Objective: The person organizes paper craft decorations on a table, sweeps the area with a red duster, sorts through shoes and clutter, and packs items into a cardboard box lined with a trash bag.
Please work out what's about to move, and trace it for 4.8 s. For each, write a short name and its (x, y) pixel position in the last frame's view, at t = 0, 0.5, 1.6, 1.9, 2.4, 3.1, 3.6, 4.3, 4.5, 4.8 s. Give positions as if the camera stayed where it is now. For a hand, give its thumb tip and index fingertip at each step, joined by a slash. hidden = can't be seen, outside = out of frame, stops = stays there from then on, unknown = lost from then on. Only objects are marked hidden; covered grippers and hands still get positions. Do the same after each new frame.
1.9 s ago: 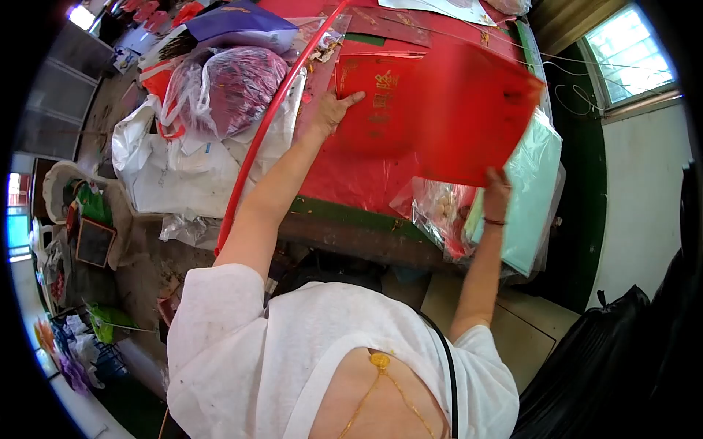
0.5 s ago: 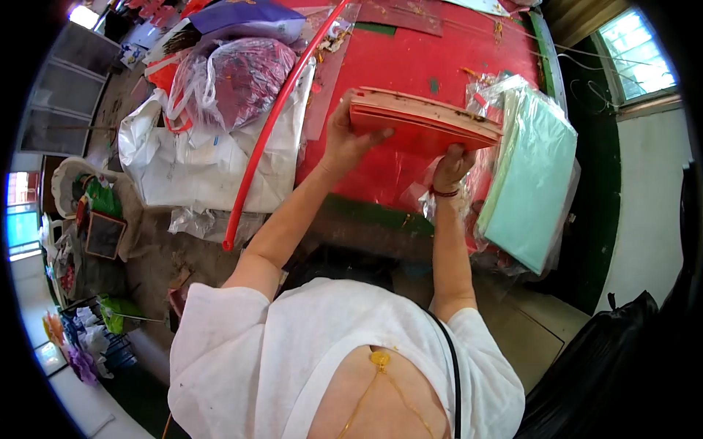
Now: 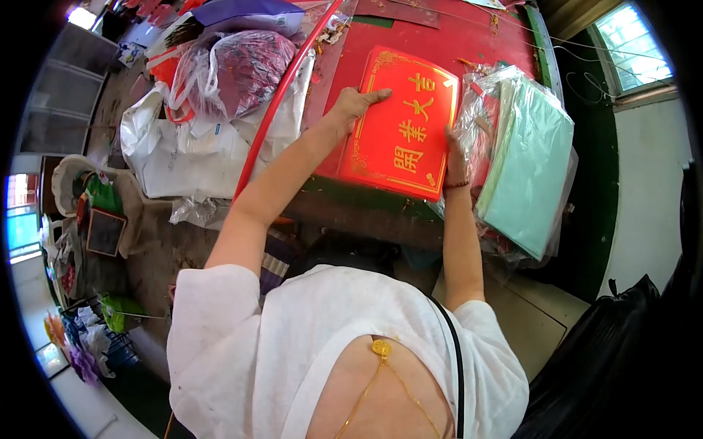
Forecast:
stack of red cards with gold characters: (402, 123) (435, 97) (352, 79) (448, 80) (401, 96) (452, 158) (444, 160) (500, 164) (515, 173) (527, 180)
pile of plastic-wrapped green paper and decorations: (523, 165) (523, 165) (523, 165) (523, 165) (523, 165) (523, 165) (532, 169) (531, 167) (537, 178) (542, 178)
red foil sheet with gold backing: (346, 77) (346, 77) (333, 134) (352, 106) (329, 98) (349, 95) stops
left hand: (390, 93)/(382, 100) (330, 157)/(320, 152) (324, 182)/(320, 171) (325, 182)/(319, 172) (327, 185)/(322, 173) (427, 160)/(422, 148) (426, 165)/(427, 157) (487, 161)/(488, 164) (504, 168)/(504, 171) (519, 176)/(516, 178)
right hand: (436, 131)/(432, 124) (447, 119)/(460, 110) (365, 78)/(378, 74) (438, 89)/(449, 86) (413, 116)/(428, 107) (483, 181)/(477, 172) (527, 233)/(518, 236) (536, 215)/(534, 223) (538, 224)/(537, 232) (549, 228)/(550, 239)

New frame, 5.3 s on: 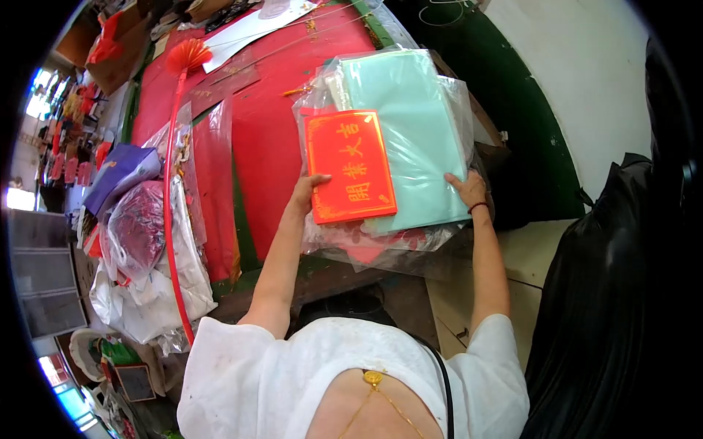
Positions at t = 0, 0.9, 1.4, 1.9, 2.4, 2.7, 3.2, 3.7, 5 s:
stack of red cards with gold characters: (350, 166) (301, 177) (323, 146) (368, 131) stops
pile of plastic-wrapped green paper and decorations: (402, 143) (349, 142) (384, 138) (353, 146) (354, 147) (343, 146) stops
left hand: (328, 177)/(332, 173) (284, 192)/(288, 188) (302, 161)/(299, 153) (322, 157)/(303, 155) (307, 198)/(297, 192) (271, 271)/(259, 257) (283, 396)/(282, 395) (271, 422)/(274, 420) outside
right hand: (446, 177)/(464, 175) (401, 156)/(418, 146) (420, 162)/(428, 159) (419, 162)/(431, 160) (429, 150)/(442, 146) (381, 142)/(393, 125) (242, 296)/(234, 278) (180, 358)/(167, 348) (175, 359)/(160, 345)

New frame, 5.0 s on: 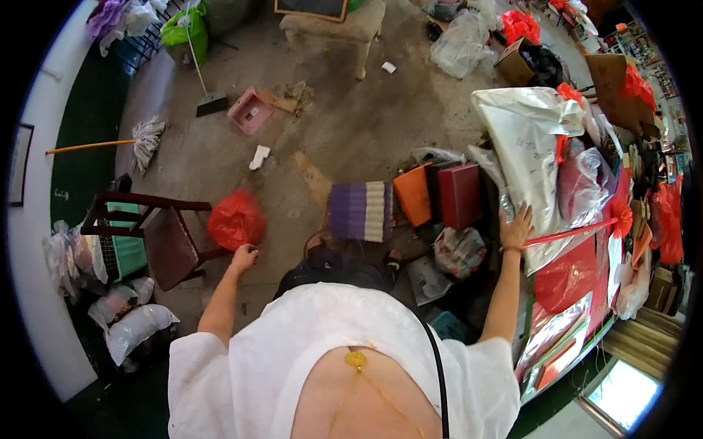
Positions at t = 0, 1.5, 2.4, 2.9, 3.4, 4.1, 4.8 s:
purple tote bag: (603, 173) (603, 173) (603, 173) (600, 164) (614, 85) outside hidden
clear plastic bag of dark red items: (584, 184) (584, 184) (592, 172) (584, 192) (566, 75) outside hidden
red plastic bag with black print: (568, 101) (568, 101) (568, 101) (568, 101) (602, 83) (468, 2) (460, 54)
left hand: (256, 252)/(254, 248) (379, 35)/(382, 33) (580, 85)/(595, 79) (590, 116)/(604, 118) (619, 57)/(621, 58) outside (553, 52)/(553, 56)
right hand: (504, 213)/(527, 205) (495, 193)/(523, 189) (580, 139)/(606, 164) (583, 164)/(579, 173) (624, 133)/(624, 131) outside (572, 70)/(579, 78)

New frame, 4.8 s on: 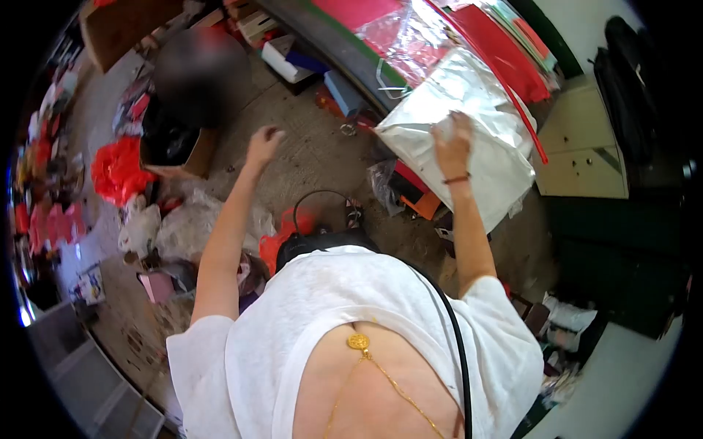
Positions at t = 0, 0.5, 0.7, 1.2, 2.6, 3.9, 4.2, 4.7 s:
large flat white bag: (467, 137) (487, 125) (485, 129) (399, 151) (196, 269) stops
small blue packet: hidden hidden hidden hidden (469, 136) (211, 239) (196, 277) (247, 236)
red decoration with mirrors in clear sleeve: (401, 42) (401, 42) (401, 42) (401, 42) (401, 42) (401, 42) (401, 42) (432, 61)
left hand: (281, 137)/(275, 131) (423, 113)/(402, 113) (422, 116)/(411, 120) (259, 129)/(263, 129) (381, 114)/(374, 113) (205, 235)/(203, 232) (181, 280)/(169, 290) (239, 149)/(238, 152)
right hand: (432, 127)/(448, 116) (496, 191)/(505, 198) (506, 191)/(505, 193) (481, 193)/(482, 188) (467, 134)/(475, 133) (273, 140)/(273, 140) (406, 99)/(408, 96) (454, 100)/(451, 103)

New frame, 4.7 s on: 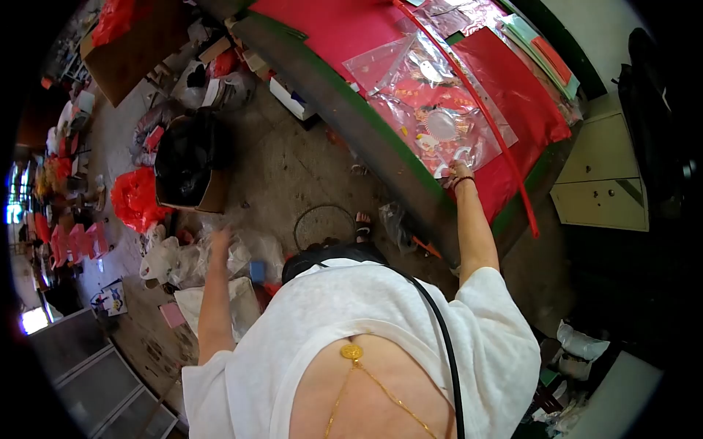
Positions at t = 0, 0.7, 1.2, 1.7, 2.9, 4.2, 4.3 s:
red decoration with mirrors in clear sleeve: (434, 104) (331, 103) (183, 289) (229, 284) (259, 328) (248, 308) (252, 314)
long-handled red duster: (481, 104) (481, 104) (466, 86) (481, 109) (357, 269) (541, 291) (538, 295)
left hand: (229, 225)/(230, 225) (299, 120)/(302, 121) (163, 270)/(162, 279) (207, 295)/(210, 294) (228, 316)/(229, 317) (236, 312)/(235, 312) (239, 313)/(237, 312)
right hand: (456, 156)/(453, 159) (408, 156)/(403, 164) (490, 140)/(502, 130) (489, 174)/(496, 156) (407, 370)/(410, 343) (519, 348)/(532, 329) (513, 353)/(527, 335)

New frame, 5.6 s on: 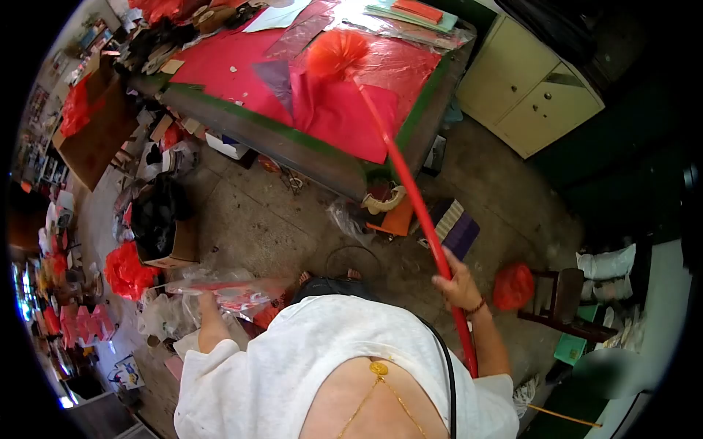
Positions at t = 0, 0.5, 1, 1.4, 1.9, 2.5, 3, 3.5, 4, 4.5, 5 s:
red decoration with mirrors in clear sleeve: (225, 290) (218, 317) (216, 327) (214, 314) (189, 299) (179, 282) (128, 195) (148, 83) (192, 81) (195, 78) (200, 77)
long-handled red duster: (406, 181) (391, 129) (259, 109) (187, 167) (231, 123) (211, 98) (198, 61) (203, 50) (224, 36) (215, 34) (294, 24)
left hand: (208, 288)/(211, 292) (212, 329)/(214, 331) (200, 334)/(205, 339) (190, 310)/(193, 317) (184, 309)/(187, 315) (174, 294)/(177, 300) (125, 210)/(125, 212) (137, 101)/(138, 103) (186, 96)/(187, 99) stops
right hand: (440, 279)/(442, 249) (394, 158)/(392, 140) (293, 149)/(284, 126) (244, 214)/(236, 187) (289, 227)/(285, 192) (231, 119)/(228, 106) (210, 73)/(209, 65) (210, 66)/(214, 57) (220, 51)/(226, 39) (210, 55)/(222, 45) (289, 24)/(296, 18)

